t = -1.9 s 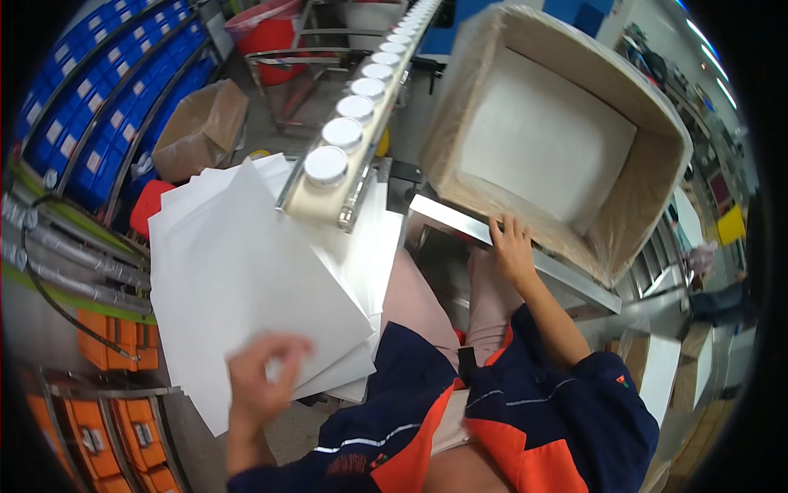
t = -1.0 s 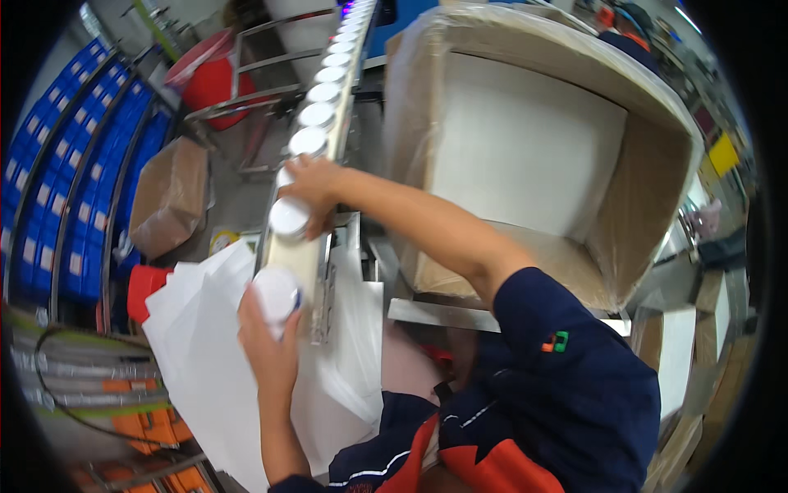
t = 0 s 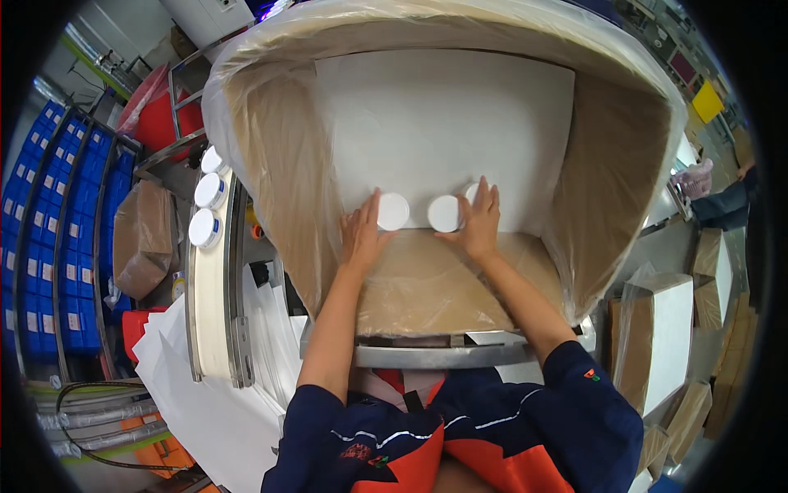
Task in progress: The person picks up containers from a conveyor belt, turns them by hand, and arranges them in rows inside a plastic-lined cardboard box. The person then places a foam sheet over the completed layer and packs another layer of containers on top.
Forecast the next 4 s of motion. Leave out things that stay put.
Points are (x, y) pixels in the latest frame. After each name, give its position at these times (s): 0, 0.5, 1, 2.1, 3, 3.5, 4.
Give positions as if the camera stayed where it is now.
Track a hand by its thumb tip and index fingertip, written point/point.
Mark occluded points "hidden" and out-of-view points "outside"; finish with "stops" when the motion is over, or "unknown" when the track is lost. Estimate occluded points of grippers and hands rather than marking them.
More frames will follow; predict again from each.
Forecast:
white plastic jar: (325, 298) (363, 219) (361, 223) stops
white plastic jar: (446, 213) (425, 219) stops
white plastic jar: (475, 197) (455, 208) (457, 219) stops
white plastic jar: (204, 228) (204, 228) (204, 228) (204, 228) hidden hidden (321, 340)
white plastic jar: (209, 191) (209, 191) (209, 191) (209, 191) (222, 280) (217, 300) (276, 297)
white plastic jar: (213, 160) (213, 160) (213, 160) (213, 160) (218, 242) (194, 262) (497, 203)
white plastic jar: (217, 124) (217, 124) (217, 124) (217, 124) (213, 211) (179, 218) (527, 205)
left hand: (391, 229)/(370, 192) (391, 239)/(388, 203) (362, 220)/(336, 193) (372, 333)/(368, 318) (235, 290)/(191, 292) (239, 307)/(197, 306) (251, 329)/(283, 293)
right hand: (440, 235)/(459, 198) (450, 245)/(449, 204) (521, 194)/(528, 192) outside (230, 252)/(204, 209) (217, 276)/(182, 242) (489, 216)/(517, 192)

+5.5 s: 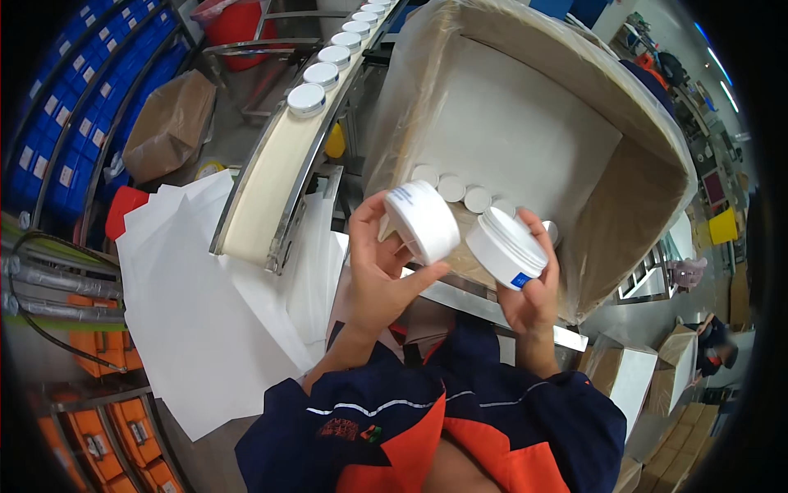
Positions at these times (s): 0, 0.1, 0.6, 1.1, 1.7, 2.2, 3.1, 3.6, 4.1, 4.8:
white plastic jar: (421, 222) (437, 227) (486, 208) (505, 174) (499, 184) (508, 175) (543, 200) (545, 207) stops
white plastic jar: (507, 248) (523, 240) (568, 203) (565, 211) (564, 214) stops
white plastic jar: (307, 100) (307, 100) (307, 100) (307, 100) (307, 100) (307, 100) hidden hidden hidden (498, 183)
white plastic jar: (321, 76) (321, 76) (321, 76) (321, 76) (321, 76) (321, 76) (246, 173) (265, 144) (457, 159) (524, 195)
left hand: (441, 264)/(388, 195) (457, 278)/(400, 195) (486, 277)/(439, 203) (510, 244)/(458, 170) (513, 244)/(458, 177) (436, 234)/(406, 176) (259, 174)/(233, 151) (269, 161)/(237, 150) (426, 186)/(404, 134) (508, 210)/(521, 187)
right hand: (528, 280)/(514, 213) (543, 274)/(532, 212) (562, 204)/(580, 193) (555, 218)/(567, 197) (530, 206)/(543, 180) (510, 191)/(520, 167) (522, 211)/(536, 191) (530, 237)/(537, 242) (525, 250)/(536, 243) (537, 243)/(547, 241)

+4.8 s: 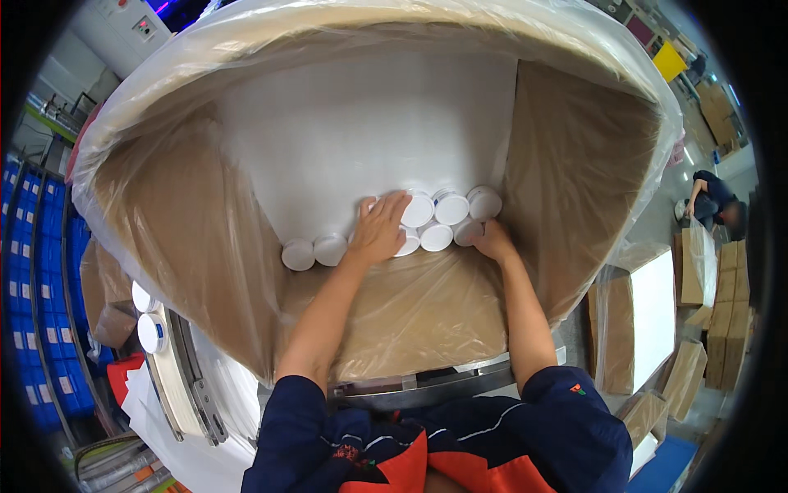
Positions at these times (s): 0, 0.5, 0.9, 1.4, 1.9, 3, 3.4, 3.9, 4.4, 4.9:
white plastic jar: (153, 333) (153, 333) (153, 333) hidden hidden (265, 372) (269, 360) (273, 400) (261, 369) (305, 214)
white plastic jar: (144, 296) (144, 296) (144, 296) (165, 354) (223, 347) (337, 213) (337, 224) stops
white plastic jar: hidden (114, 407) (114, 407) (114, 407) (114, 407) (114, 407) (114, 407) (114, 407) (114, 407) (160, 315)
white plastic jar: hidden (103, 380) (103, 380) (103, 380) (103, 380) (103, 380) (103, 380) (103, 380) (103, 380) (148, 350)
left hand: (408, 233)/(409, 199) (369, 309)/(361, 283) (321, 362)/(316, 353) (162, 350)/(131, 366) (230, 390)/(171, 373) (238, 383)/(241, 349) (222, 370)/(254, 342) (231, 410)/(241, 360) (221, 406)/(218, 355) (175, 340)/(146, 340)
right hand: (470, 236)/(481, 224) (477, 231)/(491, 221) (404, 244)/(406, 235) (367, 296)/(378, 292) (269, 406)/(256, 365) (344, 212)/(339, 194) (320, 250)/(327, 209) (297, 409)/(265, 400) (294, 374)/(263, 356) (308, 214)/(307, 195)

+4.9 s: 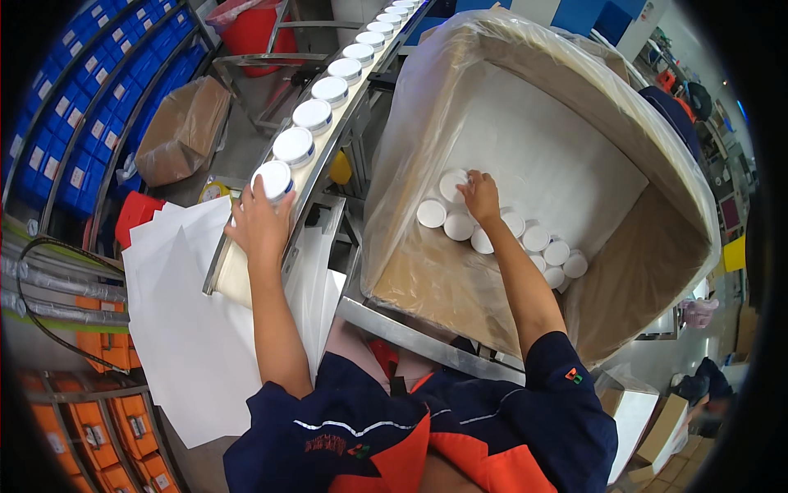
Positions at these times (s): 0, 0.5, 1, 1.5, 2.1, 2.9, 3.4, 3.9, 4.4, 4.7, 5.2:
white plastic jar: (385, 154) (437, 148) (466, 146) (456, 161) (450, 165) stops
white plastic jar: (272, 181) (402, 200) (493, 164) (482, 177) stops
white plastic jar: (293, 145) (293, 145) (293, 145) (293, 145) (293, 145) (332, 249) (351, 294) (348, 296) (351, 299) (458, 282) (562, 218)
white plastic jar: (311, 116) (311, 116) (311, 116) (311, 116) (311, 116) (275, 177) (315, 212) (357, 249) (338, 254) (405, 272) (514, 186)
left hand: (291, 197)/(255, 177) (404, 260)/(316, 178) (476, 181)/(491, 147) (472, 195)/(480, 161) (467, 206)/(446, 163) (287, 195)/(253, 180) (363, 228)/(354, 205) (347, 225)/(356, 220) (303, 243)/(324, 225) (376, 270)/(396, 231) (526, 212)/(534, 183)
right hand: (458, 188)/(466, 174) (442, 280)/(443, 268) (398, 316)/(404, 303) (397, 315)/(403, 299) (400, 312)/(401, 289) (406, 307)/(415, 292) (357, 237)/(370, 204) (348, 320)/(357, 280) (349, 317)/(354, 278) (445, 307)/(480, 256) (547, 225)/(579, 212)

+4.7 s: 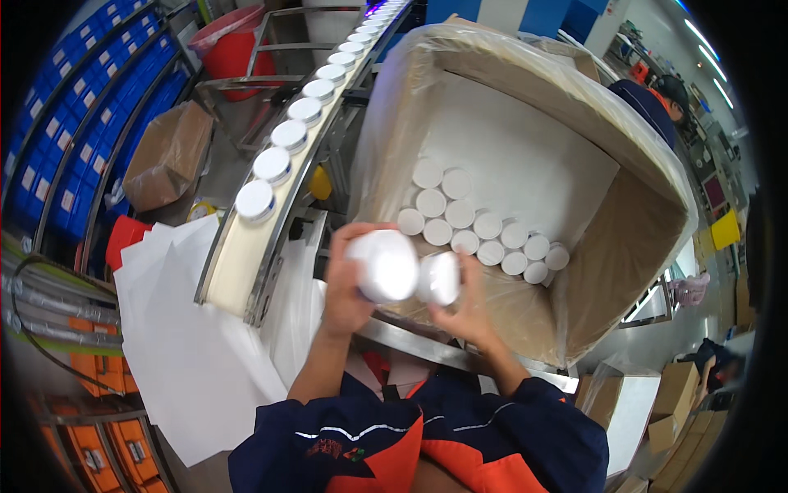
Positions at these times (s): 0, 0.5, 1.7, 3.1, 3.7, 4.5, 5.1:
white plastic jar: (438, 279) (538, 212) hidden (516, 204) stops
white plastic jar: (383, 266) (488, 186) hidden (488, 194) stops
white plastic jar: (255, 201) (255, 201) hidden (382, 289) (423, 279) (401, 295) (486, 226)
white plastic jar: (271, 166) (271, 166) (269, 191) (378, 240) (455, 254) (508, 269) (576, 206)
white plastic jar: (289, 136) (289, 136) (289, 136) (552, 212) (543, 217) stops
white plastic jar: (304, 111) (304, 111) (281, 129) (576, 221) (567, 227) (574, 215) (574, 215)
left hand: (354, 264)/(370, 228) (502, 210)/(507, 181) (283, 206)/(244, 193) (377, 275)/(363, 236) (449, 289)/(422, 233) (380, 265)/(411, 266) (481, 200)/(490, 202)
right hand: (428, 305)/(457, 252) (524, 221)/(554, 204) (298, 182)/(281, 132) (534, 221)/(568, 210) (531, 234)/(563, 218) (518, 291)/(534, 247) (577, 216)/(579, 211)

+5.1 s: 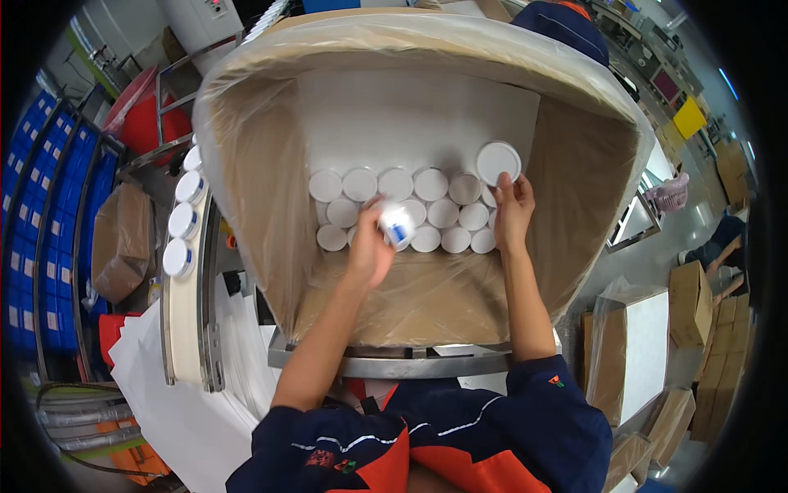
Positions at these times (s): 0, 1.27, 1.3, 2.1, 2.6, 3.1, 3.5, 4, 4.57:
white plastic jar: (177, 258) (177, 258) (177, 258) hidden hidden hidden hidden hidden (331, 158)
white plastic jar: (182, 221) (182, 221) (182, 221) (192, 300) (189, 310) (181, 319) (327, 237) (363, 137) (374, 159)
white plastic jar: (190, 187) (190, 187) (190, 187) (188, 256) (158, 280) (365, 237) (455, 192) (415, 155) (413, 160)
white plastic jar: (196, 159) (196, 159) (196, 159) (181, 228) (151, 243) (445, 203) (517, 184) (457, 135) (449, 157)
left hand: (373, 206)/(389, 201) (205, 317)/(172, 318) (189, 317)/(149, 323) (203, 311)/(177, 306) (203, 320)/(173, 322) (194, 328)/(165, 327) (345, 281)/(278, 224) (362, 156)/(350, 118) (377, 167)/(374, 136)
right hand: (501, 176)/(505, 167) (435, 192)/(441, 169) (419, 199)/(421, 179) (200, 273)/(176, 232) (180, 302)/(152, 254) (483, 238)/(368, 203) (546, 209)/(482, 165) (411, 175)/(432, 134) (402, 177)/(434, 144)

